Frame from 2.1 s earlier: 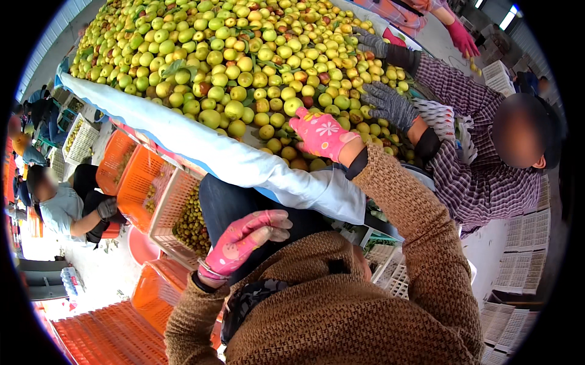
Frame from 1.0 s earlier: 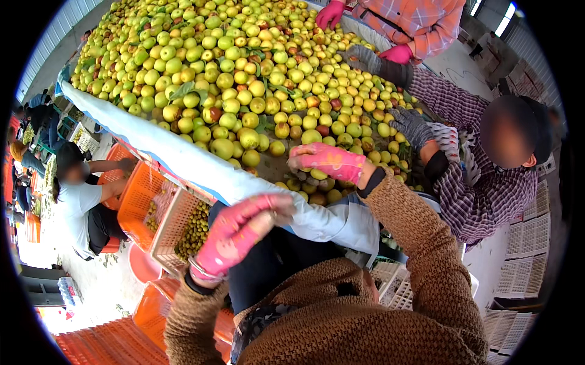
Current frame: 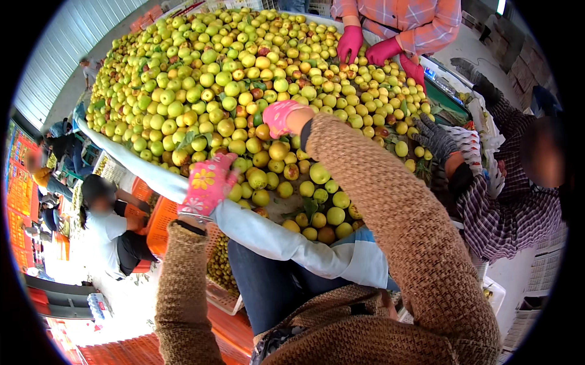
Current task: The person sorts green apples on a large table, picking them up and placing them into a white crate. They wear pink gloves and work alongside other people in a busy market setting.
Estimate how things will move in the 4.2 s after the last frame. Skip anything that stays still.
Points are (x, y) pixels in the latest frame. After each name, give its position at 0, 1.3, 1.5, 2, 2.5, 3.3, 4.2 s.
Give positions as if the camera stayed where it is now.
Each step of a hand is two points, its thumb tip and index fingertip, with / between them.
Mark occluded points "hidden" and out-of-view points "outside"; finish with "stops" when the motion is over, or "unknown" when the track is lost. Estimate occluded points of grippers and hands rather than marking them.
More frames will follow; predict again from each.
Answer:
handful of green apples with a leaf: hidden (343, 169) (307, 132) (302, 147) (356, 163) (354, 167) hidden
left hand: (238, 171)/(235, 157) (293, 204)/(286, 189) (291, 191)/(289, 183) (289, 147)/(293, 136) (283, 143)/(283, 135) (282, 162)/(281, 150) (451, 346)/(454, 336)
right hand: (277, 136)/(276, 127) (336, 140)/(325, 142) (291, 136)/(298, 127) (296, 164)/(298, 146) (358, 137)/(344, 146) (352, 146)/(340, 154) (497, 316)/(499, 313)

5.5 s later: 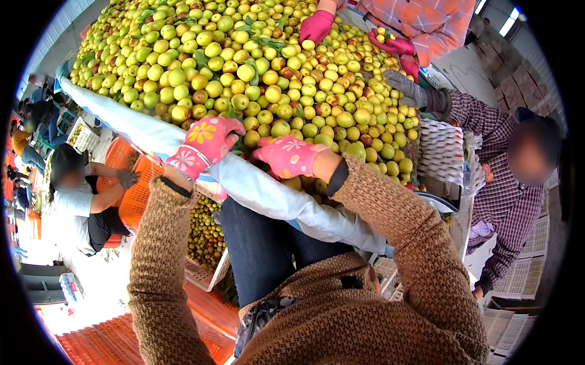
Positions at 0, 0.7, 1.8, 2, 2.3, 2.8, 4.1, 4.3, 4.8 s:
left hand: (233, 141)/(241, 131) (216, 288)/(214, 283) (225, 134)/(225, 128) (222, 134)/(222, 129) (222, 135)/(221, 130) (220, 136)/(220, 131) (222, 131)/(215, 128) (223, 132)/(218, 128) (227, 132)/(217, 128)
right hand: (267, 173)/(259, 161) (272, 113)/(272, 106) (290, 146)/(272, 137) (317, 150)/(300, 129) (362, 86)/(350, 84) (291, 101)/(290, 92) (342, 166)/(337, 148) (334, 152)/(332, 140) (331, 197)/(331, 191)

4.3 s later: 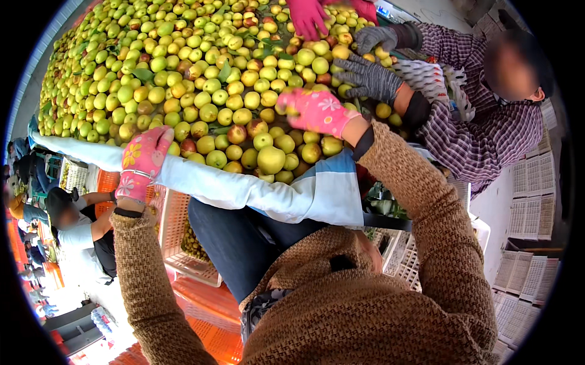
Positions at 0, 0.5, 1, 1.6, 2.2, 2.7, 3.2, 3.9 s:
handful of yellow-green apples: hidden hidden hidden (289, 98) (325, 81) (331, 90) (354, 90) hidden
left hand: (170, 133)/(167, 129) (174, 131)/(167, 129) (224, 144)/(209, 122) (252, 80)/(254, 73) (273, 91)/(273, 77) (309, 104)/(305, 91) (339, 83)/(335, 61) (214, 117)/(220, 96)
right hand: (290, 118)/(285, 106) (294, 168)/(293, 161) (302, 97)/(293, 82) (292, 107)/(286, 90) (341, 58)/(321, 61) (333, 67)/(322, 78) (384, 72)/(347, 70) (506, 223)/(504, 213)

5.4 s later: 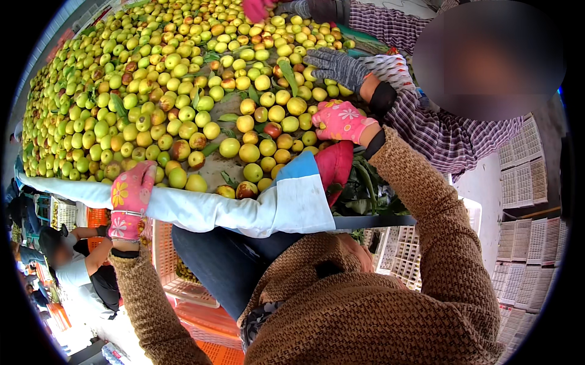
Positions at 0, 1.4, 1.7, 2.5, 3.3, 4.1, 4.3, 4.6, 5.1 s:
handful of blemished green apples: hidden hidden hidden (187, 115) (179, 133) (496, 186) (475, 247) hidden hidden
left hand: (152, 169)/(152, 164) (158, 169)/(156, 163) (155, 163)/(150, 144) (170, 167)/(165, 149) (175, 111)/(174, 98) (499, 195)/(498, 185) (467, 262)/(472, 242) (351, 214)/(360, 196) (140, 180)/(137, 177)
right hand: (316, 136)/(317, 125) (224, 54)/(218, 73) (175, 98)/(177, 92) (186, 133)/(182, 120) (177, 149)/(176, 142) (507, 187)/(498, 163) (485, 241)/(487, 232) (468, 172)/(461, 164) (226, 196)/(211, 194)

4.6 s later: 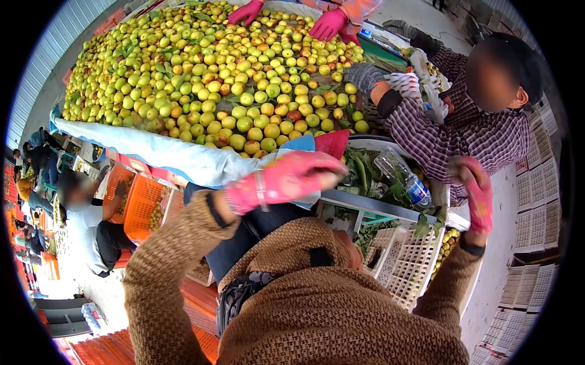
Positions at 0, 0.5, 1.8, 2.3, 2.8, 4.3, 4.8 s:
left hand: (330, 181)/(343, 171) (171, 139)/(169, 138) (202, 145)/(187, 142) (268, 143)/(261, 129) (165, 133)/(162, 122) (180, 134)/(181, 128) (179, 132)/(180, 128)
right hand: (459, 173)/(453, 165) (237, 164)/(226, 161) (231, 109)/(225, 106) (267, 122)/(264, 112) (263, 72)/(259, 73) (284, 72)/(276, 63) (250, 70)/(260, 71)

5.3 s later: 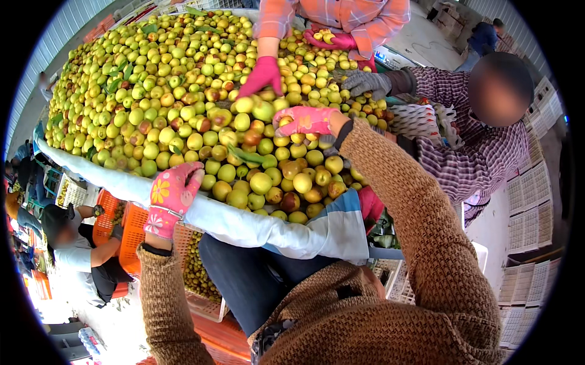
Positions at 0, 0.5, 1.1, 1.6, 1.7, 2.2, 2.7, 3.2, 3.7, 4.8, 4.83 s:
handful of small green apples: (285, 122) (505, 212) hidden hidden hidden hidden hidden hidden hidden hidden hidden
left hand: (198, 175)/(196, 169) (197, 178)/(194, 173) (198, 177)/(195, 174) (199, 182)/(197, 178) (197, 182)/(196, 177) (198, 179)/(196, 175) (194, 181)/(193, 177) (196, 180)/(192, 178) (200, 176)/(200, 156) (200, 146)/(194, 143) (197, 142)/(190, 141)
right hand: (277, 136)/(276, 131) (513, 203)/(510, 191) (351, 169)/(342, 154) (260, 140)/(255, 127) (279, 136)/(274, 122) (322, 158)/(324, 148) (258, 194)/(241, 179) (286, 143)/(283, 131) (273, 199)/(263, 194) (239, 126)/(238, 124) (240, 128)/(240, 127)

